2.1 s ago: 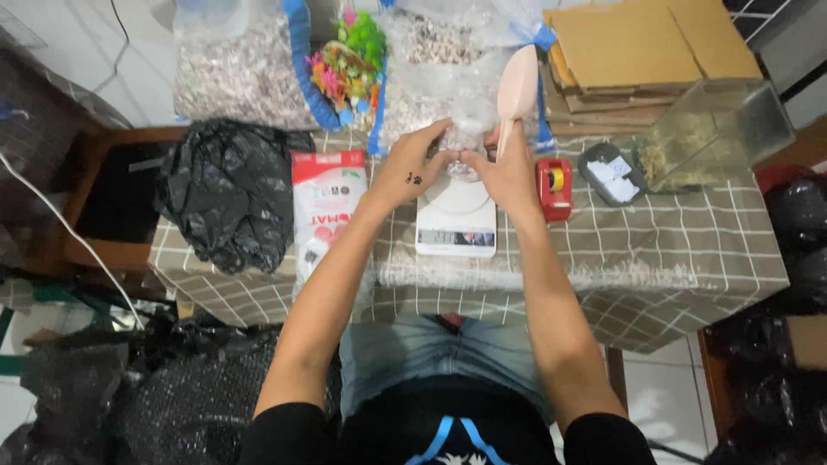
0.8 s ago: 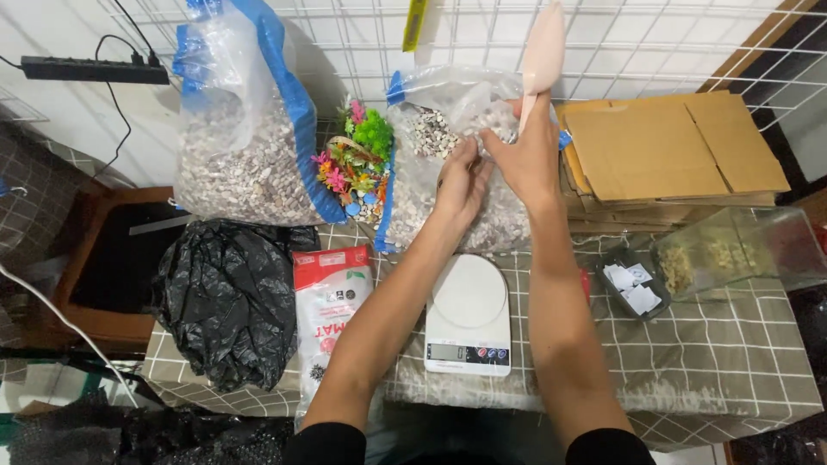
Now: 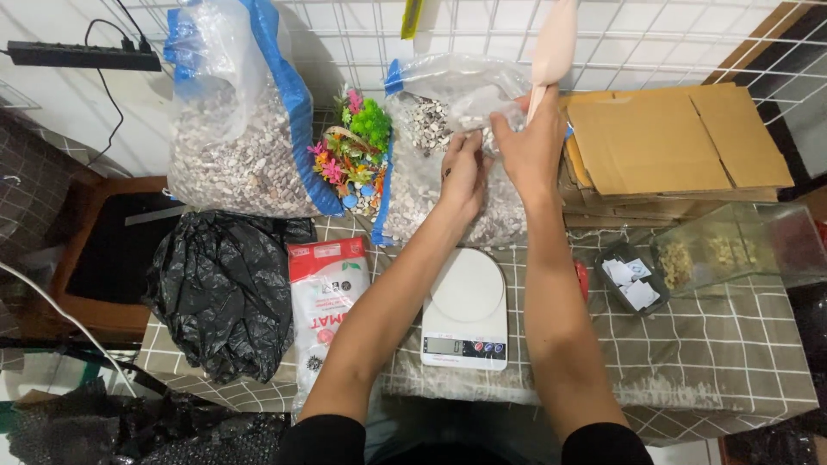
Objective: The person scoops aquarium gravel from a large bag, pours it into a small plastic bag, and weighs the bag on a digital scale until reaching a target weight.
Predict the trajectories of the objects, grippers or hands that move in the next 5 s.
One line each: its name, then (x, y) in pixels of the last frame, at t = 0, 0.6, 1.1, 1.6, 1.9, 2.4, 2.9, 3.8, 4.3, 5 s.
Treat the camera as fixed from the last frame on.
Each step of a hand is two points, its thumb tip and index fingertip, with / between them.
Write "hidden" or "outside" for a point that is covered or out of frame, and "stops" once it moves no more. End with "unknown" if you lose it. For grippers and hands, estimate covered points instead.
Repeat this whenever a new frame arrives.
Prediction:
pink plastic scoop: (550, 59) (559, 66) (566, 149) (560, 221) (582, 242) (577, 253) (513, 224) (504, 294) (492, 295) (497, 298)
small clear plastic bag of gravel: (481, 120) (487, 123) (473, 183) (478, 275) (478, 280) (478, 280) (464, 270) (462, 280) (468, 297) (476, 300)
left hand: (481, 134)/(476, 136) (481, 135)/(480, 130) (462, 199)/(446, 155) (453, 291)/(455, 262) (420, 271)/(431, 272) (420, 266)/(429, 260) (468, 265)/(465, 225) (467, 238)/(469, 249) (482, 258)/(484, 257) (482, 282)/(482, 283)
right hand: (497, 115)/(527, 101) (504, 117)/(532, 106) (499, 195)/(533, 193) (496, 253)/(518, 246) (522, 267)/(543, 271) (524, 287)/(547, 291) (491, 262)/(495, 247) (509, 321)/(522, 299) (489, 303)/(496, 299) (500, 296)/(503, 294)

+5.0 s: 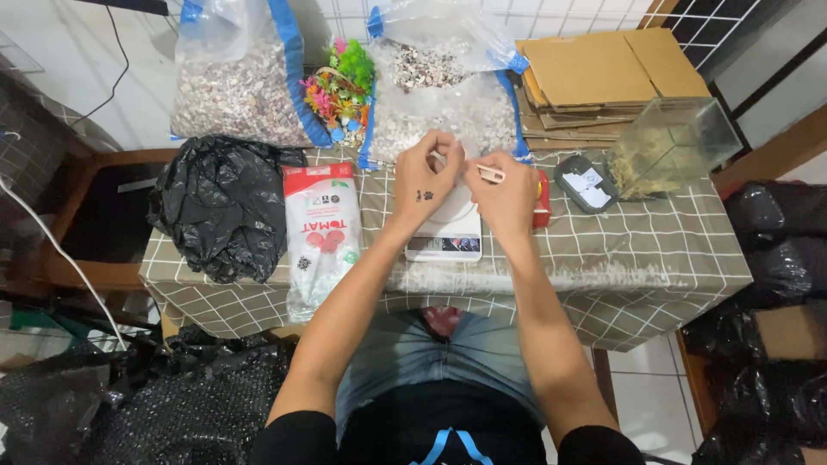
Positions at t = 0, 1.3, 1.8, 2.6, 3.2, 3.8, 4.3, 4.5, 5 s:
pink plastic scoop: (470, 169) (488, 156) (517, 141) (520, 118) (490, 155) (481, 158) (477, 166) (485, 160) (503, 156)
small clear plastic bag of gravel: (452, 165) (460, 170) (441, 167) (445, 168) (447, 175) (454, 176) (458, 183) (461, 174) (447, 175)
left hand: (456, 145)/(457, 151) (448, 171)/(455, 138) (429, 140)/(431, 140) (417, 149)/(429, 138) (422, 164)/(439, 150) (430, 180)/(448, 147) (440, 179)/(456, 153) (436, 173)/(459, 147) (439, 145)/(447, 144)
right hand: (472, 165)/(476, 167) (512, 136)/(498, 146) (550, 126)/(536, 135) (561, 96)/(537, 111) (512, 134)/(497, 151) (506, 135)/(489, 153) (502, 140)/(483, 159) (516, 139)/(493, 154) (539, 135)/(516, 149)

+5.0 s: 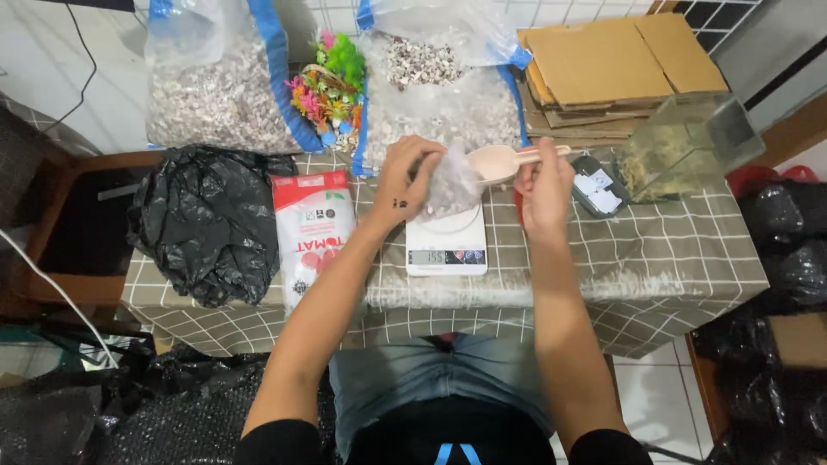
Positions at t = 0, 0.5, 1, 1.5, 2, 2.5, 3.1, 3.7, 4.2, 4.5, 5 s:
pink plastic scoop: (508, 160) (487, 48) (526, 144) (489, 168) (487, 172) (495, 167) (494, 57) (536, 144) (485, 181) (494, 180) (497, 180)
left hand: (441, 154)/(449, 153) (412, 144)/(427, 141) (407, 146)/(422, 144) (428, 180)/(439, 157) (454, 210)/(453, 162) (444, 173)/(445, 172) (409, 157)/(419, 162) (410, 154)/(421, 158) (443, 183)/(443, 169) stops
right hand: (547, 138)/(522, 152) (485, 56)/(484, 46) (581, 125)/(544, 133) (517, 140)/(496, 156) (519, 143)/(490, 164) (530, 146)/(502, 158) (505, 67)/(495, 60) (585, 122)/(552, 133) (519, 163)/(492, 174) (523, 161)/(503, 172) (538, 162)/(508, 173)

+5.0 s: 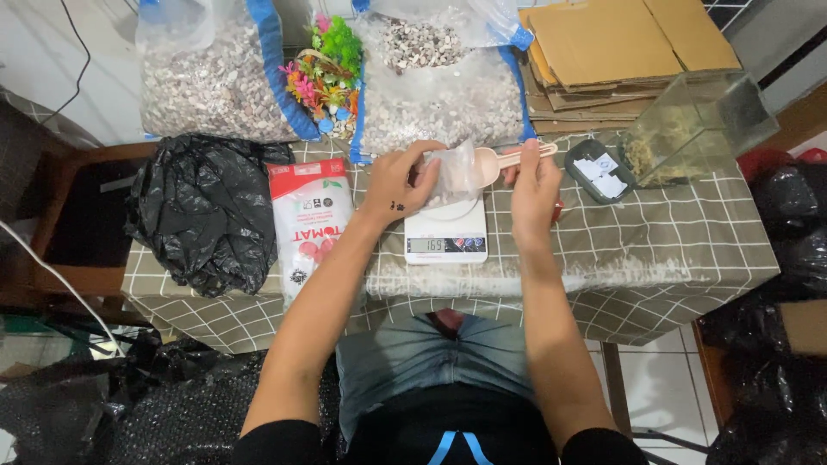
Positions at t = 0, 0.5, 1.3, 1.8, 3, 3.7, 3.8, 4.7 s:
pink plastic scoop: (495, 163) (515, 161) (544, 140) (533, 111) (519, 102) (522, 103) (523, 102) (529, 150)
left hand: (435, 162)/(442, 151) (417, 151)/(431, 142) (404, 120)/(410, 110) (454, 174)/(449, 121) (425, 181)/(435, 133) (394, 144)/(404, 138) (402, 141)/(407, 138) (463, 132)/(422, 149)
right hand: (537, 143)/(506, 156) (563, 144)/(527, 153) (601, 131)/(565, 136) (587, 101)/(558, 106) (544, 112)/(534, 102) (552, 114)/(539, 104) (559, 118)/(545, 106) (590, 150)/(554, 145)

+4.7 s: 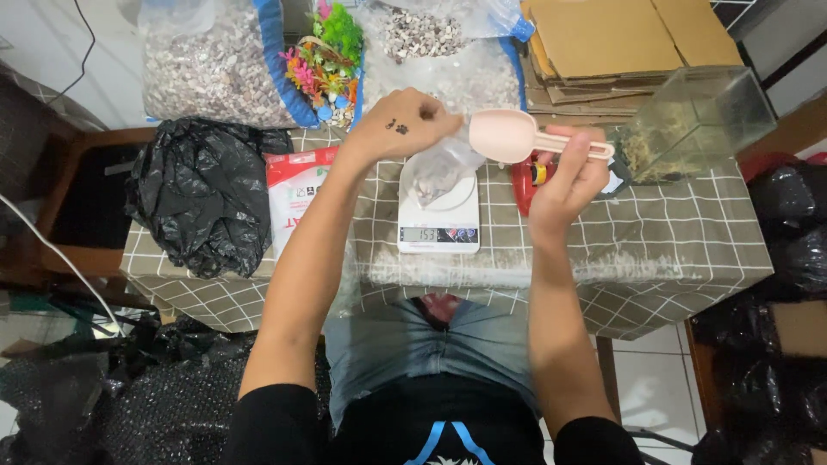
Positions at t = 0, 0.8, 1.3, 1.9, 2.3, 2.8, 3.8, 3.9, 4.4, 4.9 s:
pink plastic scoop: (525, 138) (498, 135) (488, 147) (496, 151) (545, 140) (552, 128) (503, 26) (507, 34) (561, 104) (560, 139)
small clear plastic bag of gravel: (443, 168) (449, 147) (459, 170) (455, 168) stops
left hand: (461, 119)/(419, 135) (464, 142)/(446, 109) (458, 160)/(459, 113) (430, 180)/(438, 146) (415, 153)/(424, 133) (416, 116)/(424, 103) (398, 90)/(404, 83) (402, 90)/(409, 84) (401, 132)/(403, 126) (406, 139)/(411, 130)
right hand: (584, 139)/(551, 134) (541, 117)/(512, 129) (510, 122)/(499, 141) (531, 130)/(504, 147) (597, 125)/(569, 134) (607, 115)/(572, 125) (534, 11)/(517, 17) (545, 22)/(521, 27) (613, 89)/(585, 100) (608, 129)/(579, 132)

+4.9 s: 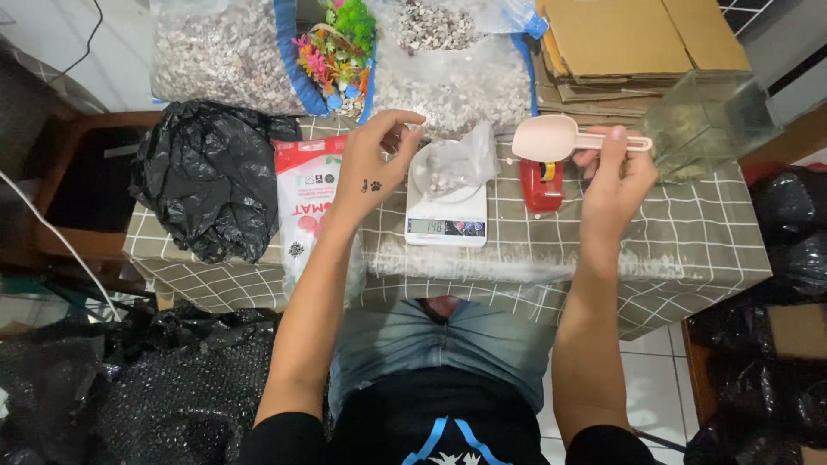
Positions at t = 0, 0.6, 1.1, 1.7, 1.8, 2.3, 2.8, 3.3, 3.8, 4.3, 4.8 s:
pink plastic scoop: (569, 139) (549, 115) (526, 70) (464, 45) (446, 22) outside outside stops
small clear plastic bag of gravel: (459, 163) (459, 163) (459, 163) (459, 163) (459, 163) (459, 163) (459, 163) (459, 163) (460, 154) (449, 144) (446, 150)
left hand: (419, 133)/(424, 123) (422, 114)/(430, 103) (442, 92)/(451, 83) (437, 42)/(438, 40) (430, 24)/(428, 31) outside outside (449, 100)/(449, 88) (450, 158)/(452, 152) (437, 144)/(441, 145) (429, 140)/(436, 136)
right hand: (619, 130)/(589, 132) (585, 110)/(566, 111) (554, 57)/(547, 53) (483, 35)/outside (457, 28)/outside outside outside (500, 73)/(490, 63) (490, 106)/(467, 111) (449, 133)/(465, 127) (455, 139)/(461, 121)

